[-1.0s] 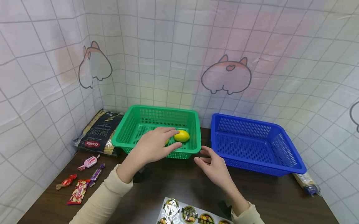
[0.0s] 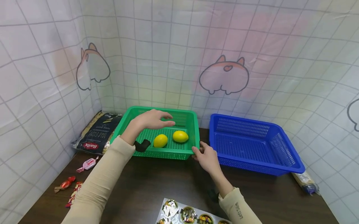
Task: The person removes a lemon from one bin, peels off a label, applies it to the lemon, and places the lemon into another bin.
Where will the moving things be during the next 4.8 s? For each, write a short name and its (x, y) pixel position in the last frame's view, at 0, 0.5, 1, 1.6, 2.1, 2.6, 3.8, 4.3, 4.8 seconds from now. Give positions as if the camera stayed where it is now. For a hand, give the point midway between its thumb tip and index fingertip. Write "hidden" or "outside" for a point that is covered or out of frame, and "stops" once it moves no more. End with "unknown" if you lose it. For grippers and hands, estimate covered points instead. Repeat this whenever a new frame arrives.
yellow lemon: (160, 141) (160, 141) (160, 141) (160, 141) (161, 141) (161, 141) (173, 120) (183, 127) (188, 156)
left hand: (173, 122) (175, 120) (167, 122) (167, 133) (166, 139) (165, 141) (177, 121) (186, 127) (190, 156)

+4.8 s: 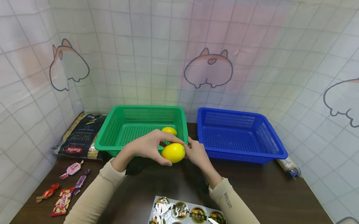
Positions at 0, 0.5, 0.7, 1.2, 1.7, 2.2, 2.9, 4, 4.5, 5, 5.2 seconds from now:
yellow lemon: (173, 153) (173, 176) (173, 180) (172, 183) (172, 182) (171, 180) stops
round black and gold sticker label: (181, 210) (181, 210) (181, 210) (181, 210) (181, 210) (181, 210) (181, 210) (181, 210) (180, 211) (179, 201) (178, 188)
left hand: (177, 153) (177, 175) (177, 178) (176, 180) (177, 180) (175, 178) (174, 177) stops
right hand: (181, 142) (182, 138) (183, 138) (183, 138) (184, 138) (178, 158) (174, 197) (177, 200) (179, 199) (180, 190) (180, 179)

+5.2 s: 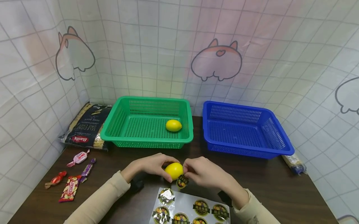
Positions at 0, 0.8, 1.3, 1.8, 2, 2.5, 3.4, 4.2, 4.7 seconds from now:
round black and gold sticker label: (182, 181) (180, 169) (179, 170) (178, 170) (178, 170) (177, 169) (175, 172) (177, 167) (177, 168)
left hand: (177, 170) (180, 168) (179, 169) (179, 169) (179, 169) (179, 169) (178, 164) (178, 161) (177, 160)
right hand: (185, 173) (182, 162) (180, 163) (178, 164) (178, 164) (177, 164) (175, 165) (179, 164) (179, 164)

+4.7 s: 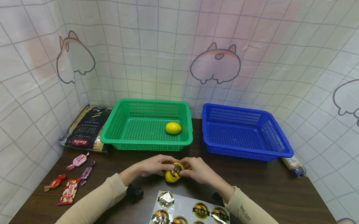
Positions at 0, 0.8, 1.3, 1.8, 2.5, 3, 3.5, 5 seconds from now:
yellow lemon: (174, 173) (173, 173) (173, 173) (174, 174) (176, 174) (179, 172) (181, 172) (219, 141)
round black and gold sticker label: (177, 170) (175, 169) (176, 169) (176, 170) (179, 168) (181, 165) (183, 165) (220, 134)
left hand: (177, 163) (176, 161) (176, 161) (176, 163) (177, 163) (178, 161) (179, 160) (194, 147)
right hand: (178, 167) (177, 167) (177, 166) (178, 167) (175, 167) (177, 162) (178, 163) (215, 136)

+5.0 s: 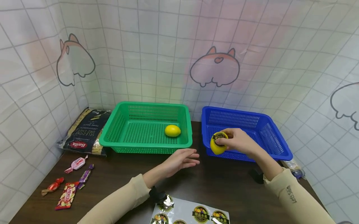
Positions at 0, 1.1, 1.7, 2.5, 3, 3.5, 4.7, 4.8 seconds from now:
yellow lemon: (219, 144) (236, 125) (238, 127) (234, 131) (232, 135) (231, 135) (230, 130) (230, 130)
round black and gold sticker label: (220, 137) (237, 119) (238, 122) (233, 127) (230, 131) (229, 130) hidden hidden
left hand: (194, 149) (204, 144) stops
right hand: (215, 138) (231, 121) (233, 124) (230, 129) (227, 132) (227, 131) (224, 121) (223, 121)

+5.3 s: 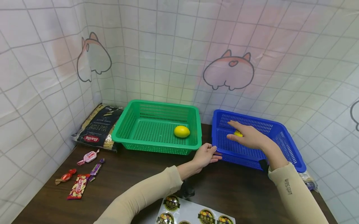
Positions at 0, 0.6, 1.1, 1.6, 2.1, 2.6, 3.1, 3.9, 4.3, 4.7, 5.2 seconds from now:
left hand: (215, 146) (212, 154) (200, 161) (185, 156) (183, 149) (183, 129) (186, 115) (180, 107) (181, 108) (181, 119) (187, 129)
right hand: (225, 128) (215, 145) (207, 153) (203, 153) (201, 148) (199, 143) (199, 139) stops

